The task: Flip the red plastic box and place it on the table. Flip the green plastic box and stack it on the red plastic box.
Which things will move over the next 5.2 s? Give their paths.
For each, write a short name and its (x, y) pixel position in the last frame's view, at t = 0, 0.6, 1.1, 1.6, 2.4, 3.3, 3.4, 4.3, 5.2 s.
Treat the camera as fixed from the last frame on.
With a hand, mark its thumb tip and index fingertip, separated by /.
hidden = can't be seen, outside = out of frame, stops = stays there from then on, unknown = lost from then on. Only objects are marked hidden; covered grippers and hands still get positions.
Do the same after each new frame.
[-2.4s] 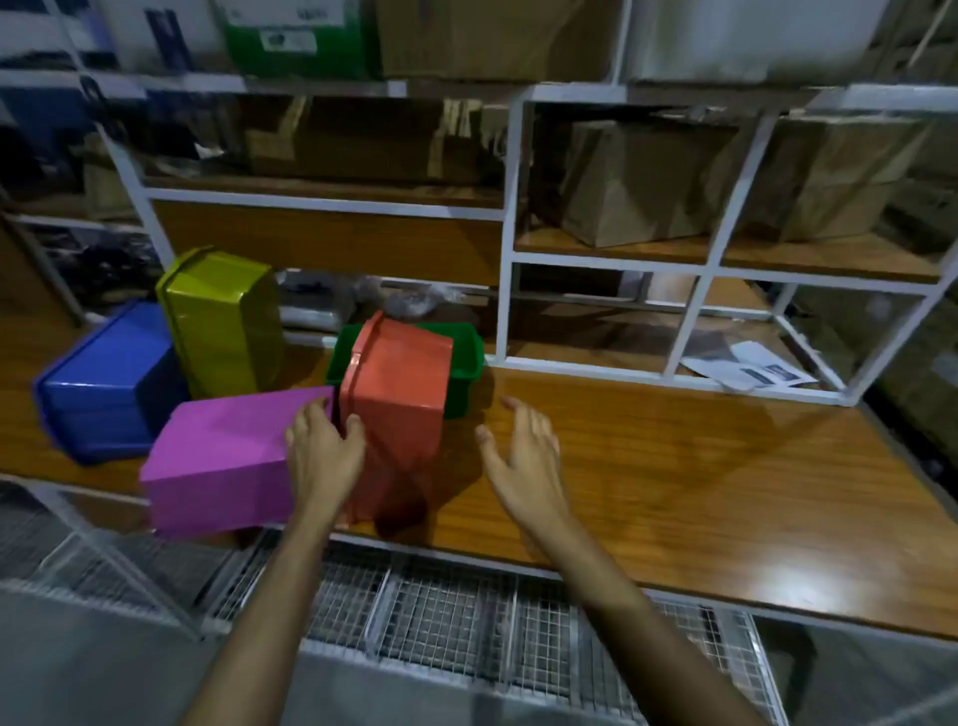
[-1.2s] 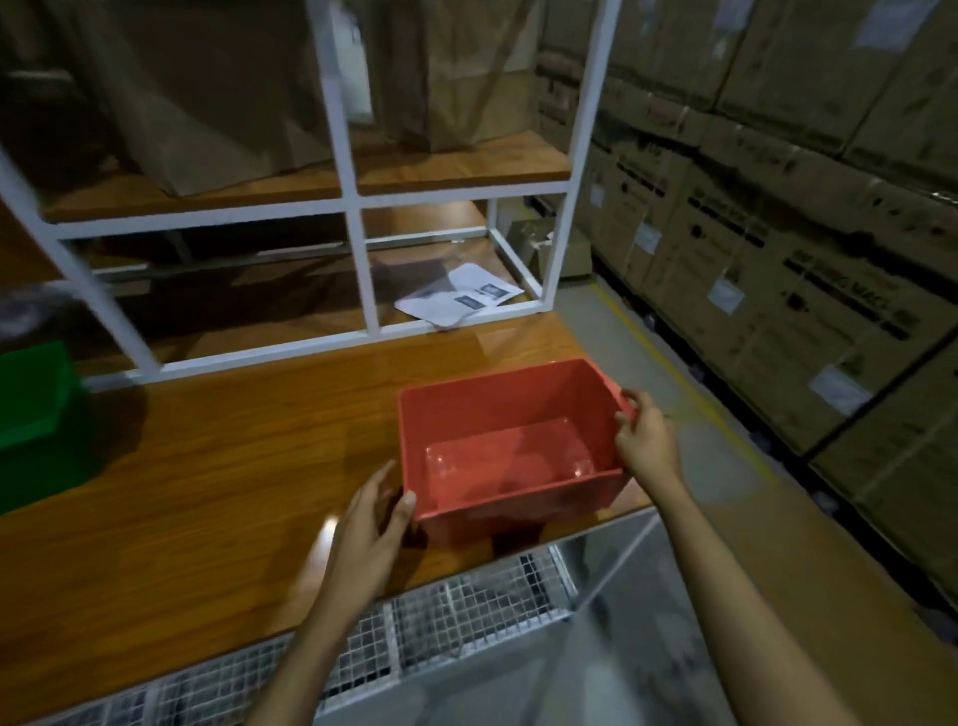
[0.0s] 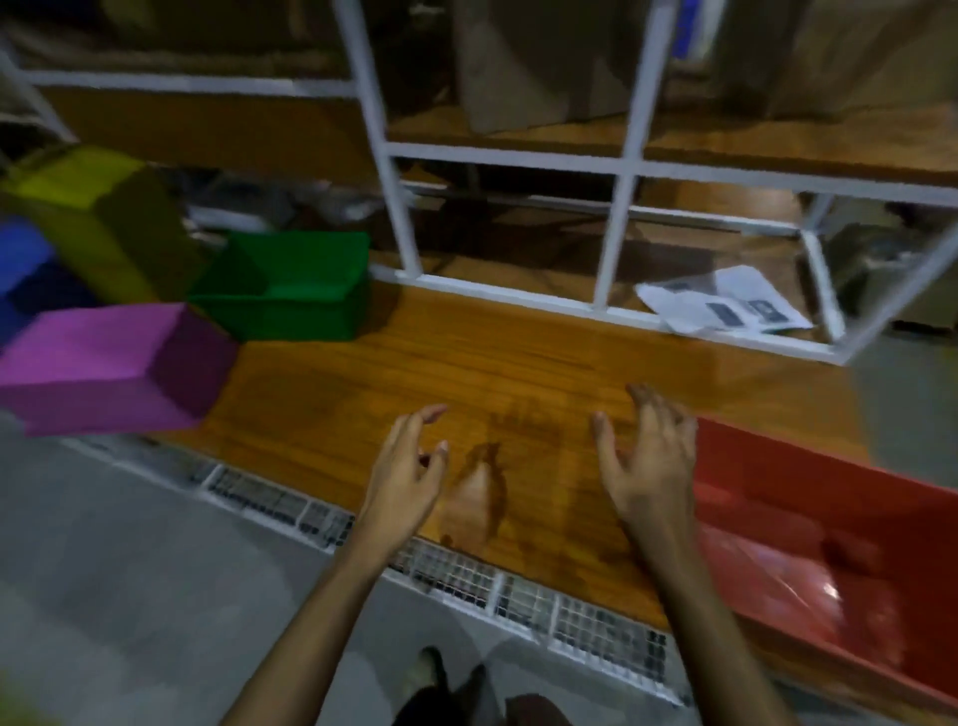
green plastic box: (287, 284) (287, 284) (270, 274) (318, 288) (575, 264) (901, 491) (888, 486) (842, 548) hidden
left hand: (444, 439)/(444, 408) (184, 323)/(188, 306) (187, 294)/(190, 280) (204, 259)/(239, 274) (424, 277)/(421, 247) (752, 358)/(752, 315) (745, 364)/(743, 325) (700, 446)/(684, 416) (148, 486)/(127, 464)
right hand: (603, 414)/(629, 393) (278, 293)/(305, 280) (344, 279)/(354, 275) (397, 293)/(409, 284) (735, 376)/(748, 330) outside outside outside (235, 446)/(279, 368)

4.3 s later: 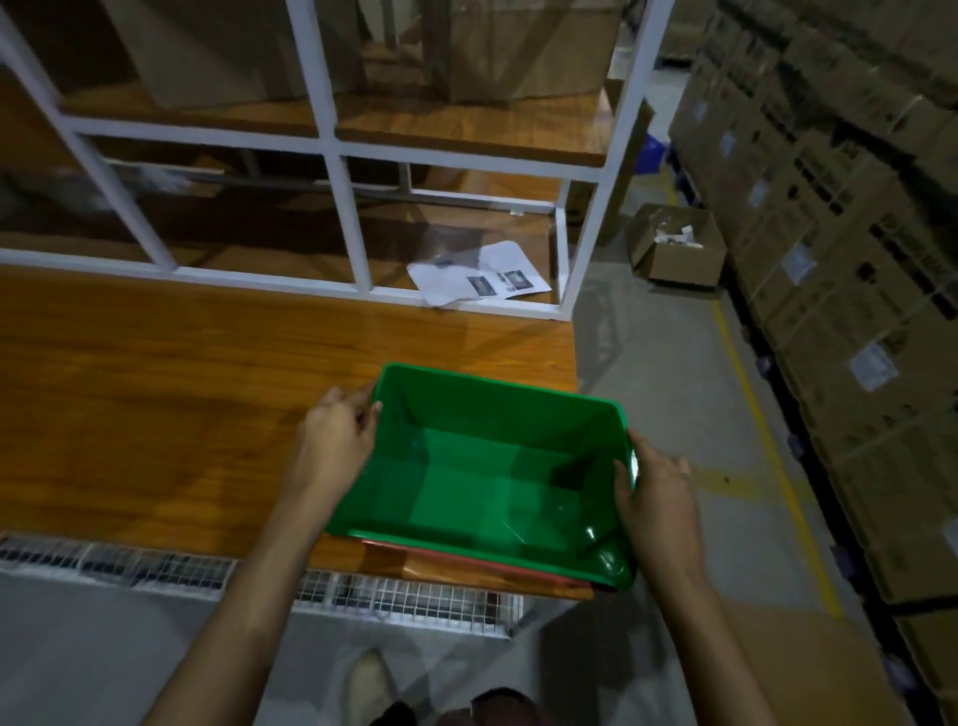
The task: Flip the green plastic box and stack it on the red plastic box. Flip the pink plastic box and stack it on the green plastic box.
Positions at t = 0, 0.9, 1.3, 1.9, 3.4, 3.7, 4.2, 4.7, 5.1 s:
green plastic box: (491, 472) hidden hidden hidden (466, 539) stops
pink plastic box: outside outside outside outside outside outside (162, 344) (337, 350) (475, 397)
left hand: (375, 404)/(372, 379) outside outside outside outside outside outside (183, 154)/(240, 102) (331, 319)/(332, 246)
right hand: (619, 467)/(629, 433) outside outside outside outside outside (211, 447)/(229, 438) (503, 288)/(526, 256) (582, 284)/(603, 252)

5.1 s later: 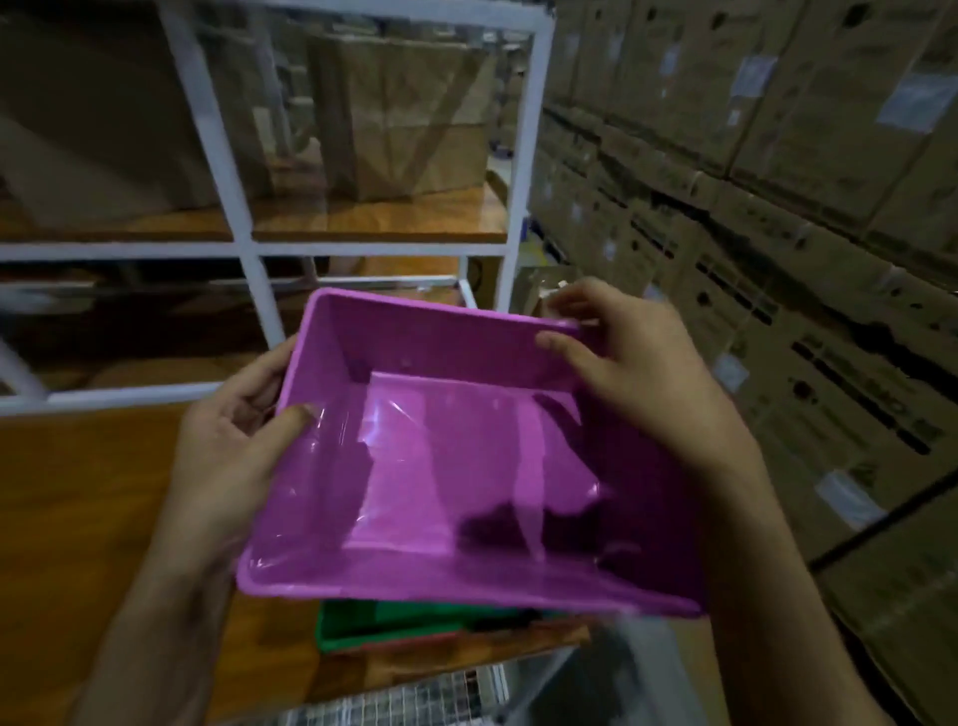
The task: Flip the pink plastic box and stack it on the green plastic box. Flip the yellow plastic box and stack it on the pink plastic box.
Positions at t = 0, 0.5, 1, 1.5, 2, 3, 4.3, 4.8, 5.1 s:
pink plastic box: (472, 457) (459, 488) (469, 516) (466, 528) (469, 529) (457, 624) stops
left hand: (310, 412)/(306, 341) (314, 470)/(301, 416) (340, 502)/(331, 449) (342, 512)/(333, 465) (342, 520)/(330, 485) unknown
right hand: (544, 339)/(551, 312) (589, 441)/(589, 396) (587, 471)/(587, 428) (581, 488)/(574, 446) (575, 500)/(600, 479) outside outside outside outside

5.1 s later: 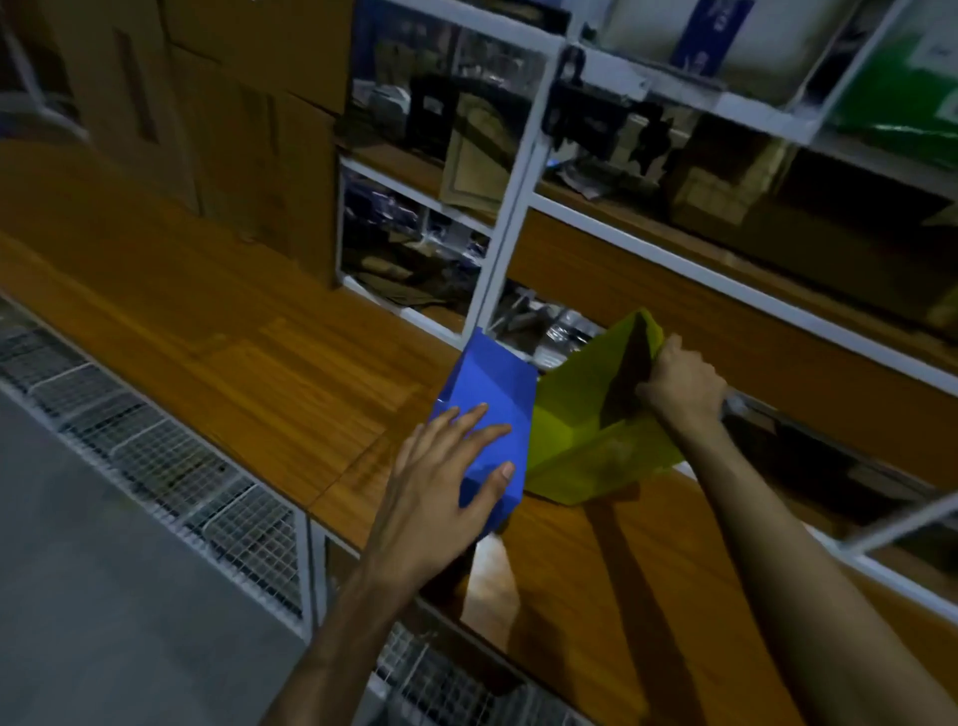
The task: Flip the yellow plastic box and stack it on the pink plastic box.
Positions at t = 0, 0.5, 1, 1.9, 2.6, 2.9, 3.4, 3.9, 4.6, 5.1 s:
yellow plastic box: (602, 416) (788, 515) outside outside outside outside outside outside outside outside
left hand: (508, 465)/(508, 423) (650, 468)/(633, 420) outside outside outside outside outside outside outside outside
right hand: (642, 386)/(669, 360) outside outside unknown

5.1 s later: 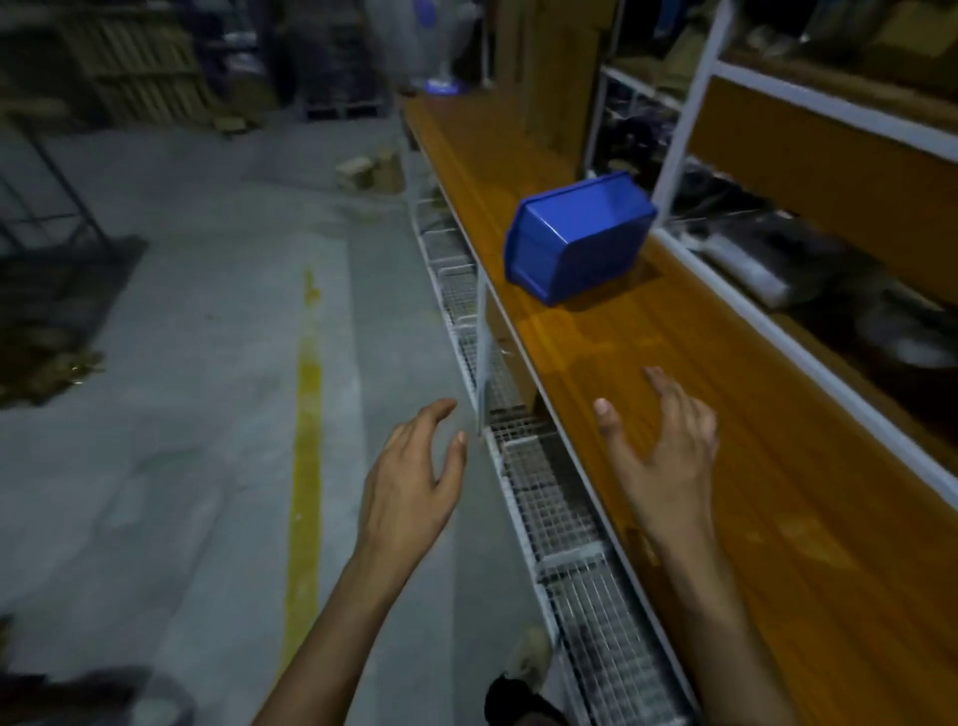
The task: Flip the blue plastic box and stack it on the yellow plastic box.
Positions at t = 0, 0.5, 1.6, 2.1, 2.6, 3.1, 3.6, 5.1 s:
blue plastic box: (579, 237) (579, 237) (637, 294) (662, 478) outside hidden hidden hidden
left hand: (459, 434)/(452, 400) (483, 255)/(477, 237) (614, 211)/(616, 218) (622, 321)/(634, 330) (910, 665)/outside unknown
right hand: (606, 403)/(646, 366) (548, 219)/(569, 207) (673, 267)/(693, 288) (774, 619)/(735, 623) outside unknown

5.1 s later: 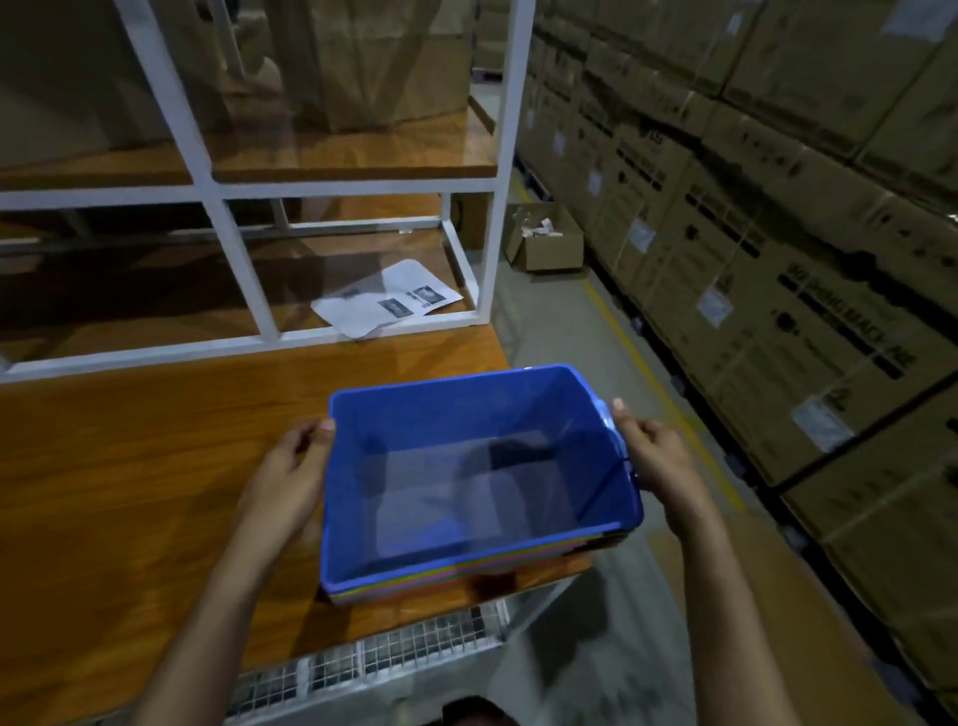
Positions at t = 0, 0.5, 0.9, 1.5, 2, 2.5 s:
red plastic box: (486, 493) (486, 493) (457, 572) (466, 565) (481, 566) (489, 571)
green plastic box: hidden hidden (491, 565) (491, 570) (505, 573) (518, 577)
pink plastic box: hidden hidden (489, 560) (492, 566) (506, 569) (519, 573)
yellow plastic box: (464, 572) (464, 572) (532, 561) (530, 588) (544, 597) (563, 600)
blue plastic box: (476, 479) (468, 472) (473, 467) (479, 470) (492, 474) (502, 477)
left hand: (330, 407)/(323, 413) (332, 432)/(346, 432) (334, 466)/(345, 459) (341, 481)/(354, 471) (350, 482)/(360, 473) (357, 487)/(367, 477)
right hand: (614, 397)/(609, 432) (584, 400)/(561, 423) (600, 407)/(581, 428) (602, 408)/(574, 427) (618, 416)/(589, 432) (627, 414)/(595, 436)

